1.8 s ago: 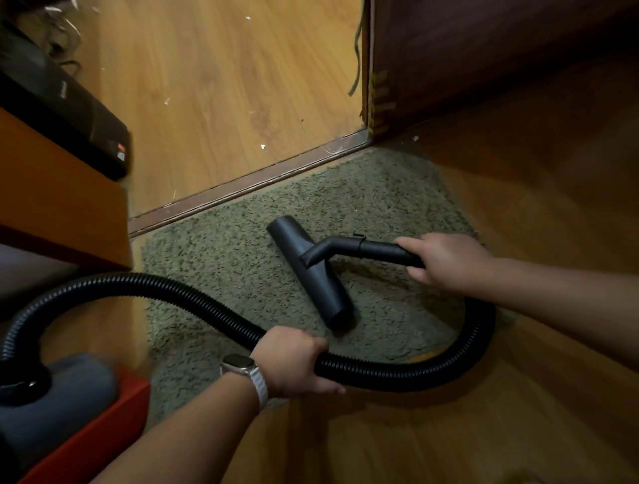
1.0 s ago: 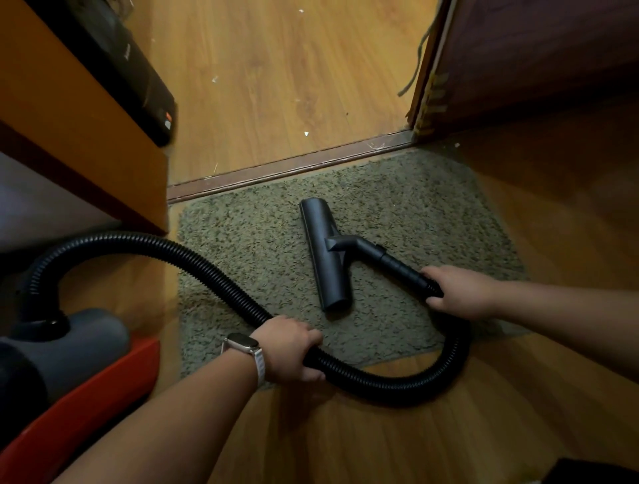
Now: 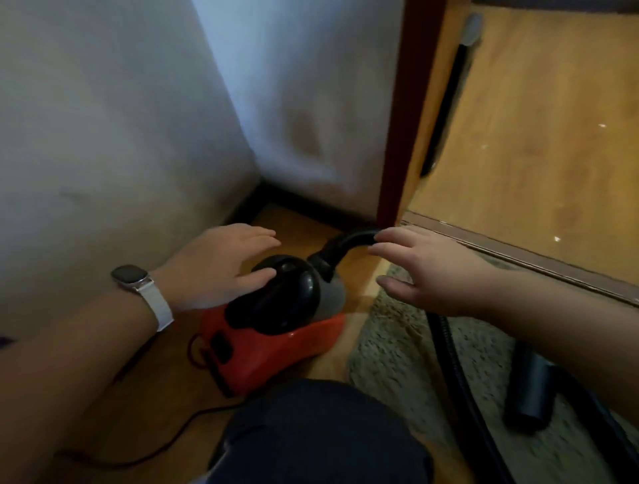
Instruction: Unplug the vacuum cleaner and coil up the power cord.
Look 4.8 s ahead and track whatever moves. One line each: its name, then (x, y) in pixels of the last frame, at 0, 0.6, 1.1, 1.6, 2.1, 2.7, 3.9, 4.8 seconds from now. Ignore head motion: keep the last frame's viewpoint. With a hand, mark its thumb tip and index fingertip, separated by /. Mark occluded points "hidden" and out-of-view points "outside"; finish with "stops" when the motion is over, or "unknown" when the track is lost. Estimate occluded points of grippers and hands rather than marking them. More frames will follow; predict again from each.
black power cord with plug: (170, 442) (170, 442) (170, 442) (170, 442) (170, 442) (170, 442) (170, 442) outside
left hand: (275, 270)/(278, 242) (225, 351)/(237, 294) (228, 353)/(240, 293) (217, 332)/(219, 302) (182, 324)/(180, 295) outside unknown
right hand: (374, 281)/(365, 249) (241, 315)/(237, 295) (229, 321)/(241, 300) (245, 311)/(240, 289) (254, 299)/(250, 275) (50, 194)/(107, 186) unknown

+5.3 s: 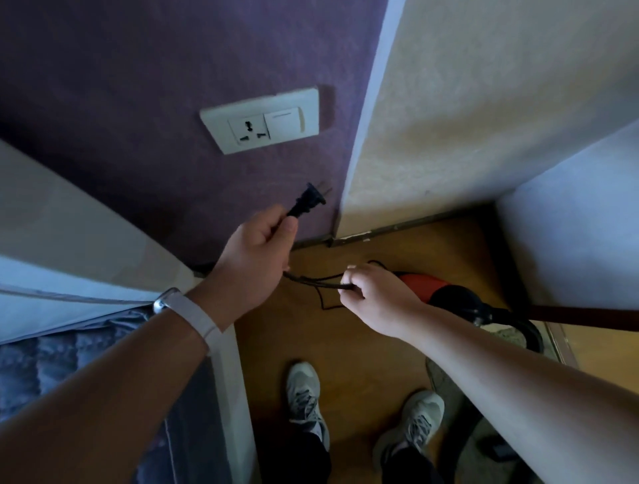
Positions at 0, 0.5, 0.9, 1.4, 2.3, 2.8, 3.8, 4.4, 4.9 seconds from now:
black power cord with plug: (295, 274) (315, 259) (365, 235) (350, 237) (364, 236) (372, 236) (363, 272) (356, 276) (393, 278)
left hand: (292, 218)/(289, 245) (334, 234)/(329, 257) (433, 254)/(412, 228) (420, 247)/(416, 265) (457, 265)/(423, 258) (471, 274)/(453, 267) (438, 316)/(406, 275) (416, 286)/(404, 290) (444, 293)/(432, 296)
right hand: (340, 288)/(348, 297) (431, 271)/(455, 284) (450, 265)/(466, 284) (475, 256)/(478, 286) (411, 323)/(414, 342) (418, 325)/(423, 347) (431, 286)/(420, 301) (438, 283)/(431, 279) (459, 313)/(460, 300)

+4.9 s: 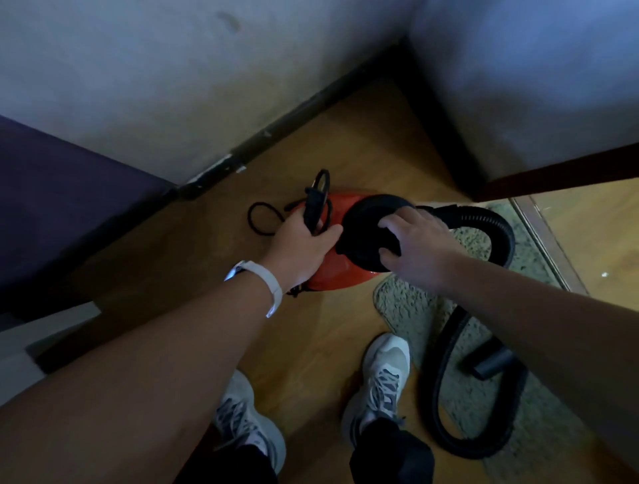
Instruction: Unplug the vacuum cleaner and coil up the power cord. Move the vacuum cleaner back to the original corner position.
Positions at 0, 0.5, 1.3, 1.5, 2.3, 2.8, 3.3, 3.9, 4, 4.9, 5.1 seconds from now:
red and black vacuum cleaner: (351, 237) (391, 239) (445, 241) (452, 249) (446, 268) outside hidden hidden hidden hidden hidden
black vacuum hose with floor nozzle: (444, 339) (444, 339) (421, 327) (404, 328) (398, 319) (446, 315) (629, 342) outside outside outside outside
black power cord with plug: (315, 205) (394, 216) (400, 217) (400, 215) (401, 216) (495, 220) hidden hidden hidden hidden hidden
left hand: (342, 224)/(326, 235) (417, 249)/(396, 224) (396, 240)/(396, 225) (397, 240)/(397, 227) (393, 241)/(390, 236) (484, 263)/(494, 258) unknown
right hand: (377, 246)/(377, 221) (395, 245)/(394, 216) (463, 232)/(470, 213) (477, 244)/(486, 238) (437, 316)/(445, 318) (558, 341)/(572, 344) unknown

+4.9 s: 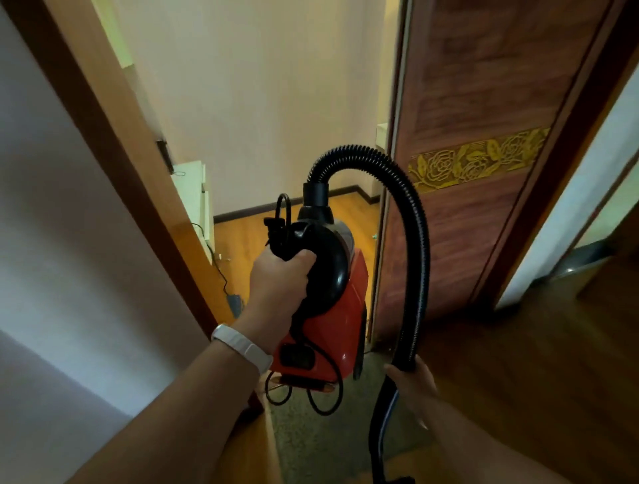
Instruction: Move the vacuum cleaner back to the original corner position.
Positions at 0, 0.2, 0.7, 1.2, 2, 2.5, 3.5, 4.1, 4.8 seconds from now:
red and black vacuum cleaner: (319, 304) (380, 308) (523, 313) (589, 268) outside outside outside outside outside
black vacuum hose with floor nozzle: (417, 284) (482, 273) outside outside outside outside outside outside hidden
black power cord with plug: (280, 234) (335, 243) (487, 252) (571, 221) outside outside outside outside outside
left hand: (306, 253)/(302, 259) (359, 263)/(360, 267) (499, 278)/(506, 280) (585, 240)/(584, 242) outside outside outside outside outside
right hand: (385, 371)/(391, 365) (446, 341)/(453, 336) outside outside outside outside outside outside unknown

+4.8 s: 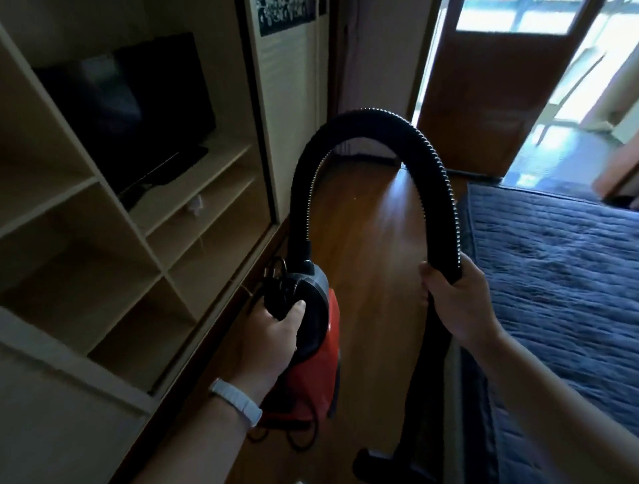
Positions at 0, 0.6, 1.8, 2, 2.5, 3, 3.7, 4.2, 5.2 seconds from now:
red and black vacuum cleaner: (302, 349) (333, 243) (390, 124) (398, 115) (430, 105) (457, 90) (463, 72) (486, 77) (581, 81)
black vacuum hose with floor nozzle: (443, 245) (425, 191) (465, 89) (478, 83) (491, 83) (511, 70) (521, 59) (542, 59) outside
black power cord with plug: (276, 291) (318, 205) (390, 104) (399, 96) (428, 87) (453, 74) (469, 61) (491, 65) (596, 69)
left hand: (299, 300)/(295, 316) (329, 219)/(330, 226) (394, 112)/(393, 113) (403, 104)/(401, 104) (433, 94)/(431, 94) (457, 81)/(456, 81) (469, 67)/(469, 66) (491, 70)/(492, 70) (592, 75)/(591, 75)
right hand: (420, 266)/(434, 278) (410, 202)/(417, 210) (452, 98)/(452, 104) (465, 89)/(465, 101) (480, 89)/(479, 93) (500, 75)/(498, 82) (511, 63)/(510, 67) (532, 62)/(531, 69) (629, 68)/(624, 78)

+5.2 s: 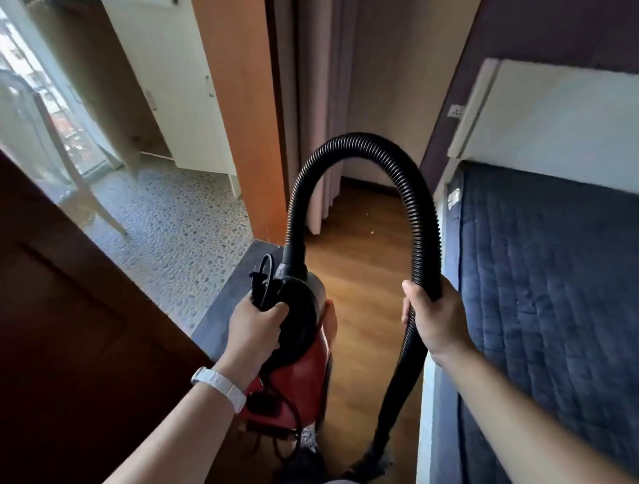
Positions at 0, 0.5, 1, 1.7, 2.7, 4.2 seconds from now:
red and black vacuum cleaner: (292, 351) (315, 210) (367, 174) (397, 134) (413, 122) (398, 177)
black vacuum hose with floor nozzle: (426, 259) (449, 182) (456, 134) (479, 92) (471, 92) (435, 160)
black power cord with plug: (263, 286) (311, 175) (354, 145) (389, 113) (407, 111) (395, 171)
left hand: (280, 307)/(279, 310) (321, 193)/(324, 183) (362, 159)/(363, 155) (396, 122)/(395, 120) (412, 118)/(411, 116) (402, 172)/(398, 175)
right hand: (406, 282)/(410, 298) (430, 193)/(432, 210) (444, 139)/(444, 153) (467, 97)/(468, 106) (462, 99)/(464, 99) (430, 164)/(431, 164)

